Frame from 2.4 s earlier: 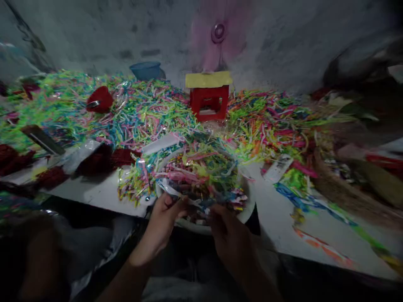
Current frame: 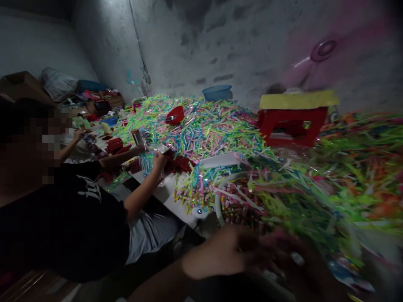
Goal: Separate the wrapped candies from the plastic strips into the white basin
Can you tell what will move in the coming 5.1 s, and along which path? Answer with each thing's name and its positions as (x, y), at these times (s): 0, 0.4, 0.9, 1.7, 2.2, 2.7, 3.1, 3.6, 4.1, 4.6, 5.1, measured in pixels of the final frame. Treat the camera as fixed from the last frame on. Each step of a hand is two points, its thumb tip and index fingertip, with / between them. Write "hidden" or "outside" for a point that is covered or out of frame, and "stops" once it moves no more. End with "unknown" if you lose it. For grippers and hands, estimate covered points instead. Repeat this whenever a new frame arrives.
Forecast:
pink and white ribbon candy strip: (268, 241) (238, 215) (248, 220) (264, 239) (242, 225) (240, 219) (239, 230) (200, 174) hidden hidden hidden
pink and white ribbon candy strip: hidden hidden hidden hidden hidden hidden hidden (235, 194) (234, 197) (238, 209) (244, 216)
left hand: (271, 258)/(267, 261) (247, 212)/(242, 206) (255, 222)/(254, 217) (260, 246)/(262, 235) (254, 229)/(251, 226) (253, 226)/(244, 222) (253, 233)/(250, 221) (205, 177)/(202, 169) (222, 196)/(231, 193) (244, 206)/(237, 200) (255, 216)/(251, 206)
right hand: (281, 251)/(273, 238) (270, 245)/(262, 241) (270, 250)/(266, 242) (313, 260)/(288, 242) (282, 249)/(276, 230) (265, 257)/(264, 256) (260, 256)/(253, 260) (245, 219)/(249, 223) (260, 231)/(259, 229) (265, 246)/(258, 239) (265, 253)/(258, 247)

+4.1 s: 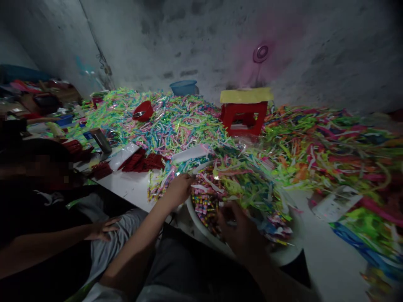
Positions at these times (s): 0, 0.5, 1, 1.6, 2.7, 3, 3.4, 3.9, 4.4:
pink and white ribbon candy strip: (201, 187) (199, 198) (204, 203) (203, 209) (199, 217) (197, 220) (192, 219) (151, 189) hidden
left hand: (192, 188)/(199, 183) (204, 194)/(200, 189) (212, 201)/(210, 192) (209, 203)/(206, 195) (204, 212)/(203, 204) (200, 216)/(201, 212) (184, 222)/(187, 207) (151, 193)/(151, 191) (199, 197)/(203, 185)
right hand: (220, 212)/(220, 211) (222, 224)/(217, 219) (223, 230)/(219, 227) (228, 232)/(223, 233) (222, 243)/(213, 236) (216, 241)/(212, 234) (212, 238)/(210, 242) (237, 236)/(235, 228) (227, 233)/(228, 224)

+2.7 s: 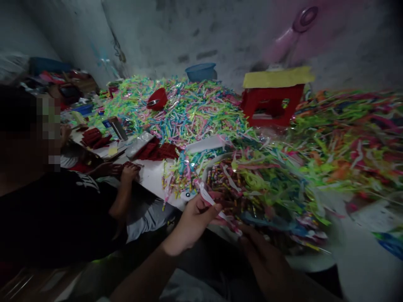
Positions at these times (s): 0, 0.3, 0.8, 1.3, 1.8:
pink and white ribbon candy strip: (217, 209) (215, 212) (210, 211) (164, 177) hidden
left hand: (224, 205)/(222, 196) (221, 209)/(220, 205) (201, 213)/(204, 198) (165, 181)/(164, 179) (218, 188)/(221, 177)
right hand: (242, 238)/(230, 229) (235, 235)/(228, 227) (231, 232)/(227, 235) (257, 233)/(253, 224) (247, 228)/(246, 219)

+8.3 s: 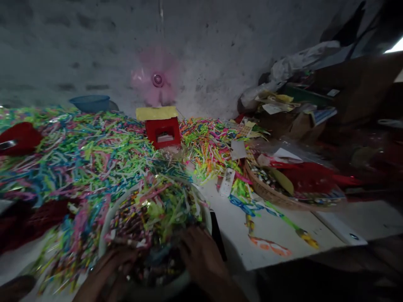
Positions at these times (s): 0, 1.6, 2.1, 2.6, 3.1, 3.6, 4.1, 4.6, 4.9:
blue and white ribbon candy strip: hidden (118, 277) (134, 266) (138, 265) (138, 264) (132, 280) (53, 244) hidden hidden
right hand: (182, 243)/(177, 236) (159, 256)/(155, 251) (134, 284)/(140, 266) (168, 258)/(164, 255) (164, 279)/(163, 272) (153, 297)/(158, 298) (165, 273)/(166, 270) (163, 268)/(167, 271) (163, 273)/(166, 265)

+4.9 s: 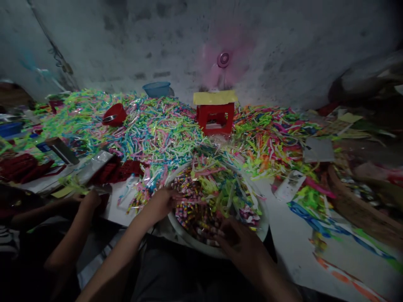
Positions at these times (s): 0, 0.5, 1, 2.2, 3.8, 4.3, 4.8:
pink and white ribbon candy strip: (189, 201) (188, 222) (187, 215) (165, 195) hidden hidden hidden
left hand: (177, 199)/(183, 198) (192, 217)/(186, 218) (196, 212)/(193, 206) (170, 192)/(168, 187) (191, 217)/(189, 192) (199, 210)/(196, 194) (200, 212)/(197, 202)
right hand: (217, 233)/(218, 229) (205, 236)/(204, 234) (215, 236)/(208, 233) (204, 230)/(201, 219) unknown

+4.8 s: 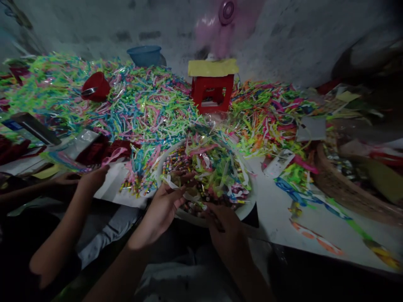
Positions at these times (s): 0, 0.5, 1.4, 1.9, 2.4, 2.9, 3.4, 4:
yellow-green and white ribbon candy strip: (183, 195) (184, 196) (182, 202) (175, 194) (172, 193) (171, 200) (151, 163) (144, 162)
left hand: (190, 188)/(187, 179) (186, 188)/(183, 172) (189, 196)/(189, 185) (187, 197)/(188, 187) (184, 197)/(182, 189) (181, 200)/(179, 188) (158, 167)/(155, 164) (160, 151)/(161, 148)
right hand: (207, 213)/(203, 205) (206, 213)/(202, 203) (201, 216)/(196, 220) (190, 210)/(181, 198) (188, 209)/(181, 206) (185, 213)/(181, 206) (202, 207)/(199, 203) (198, 202)/(192, 199)

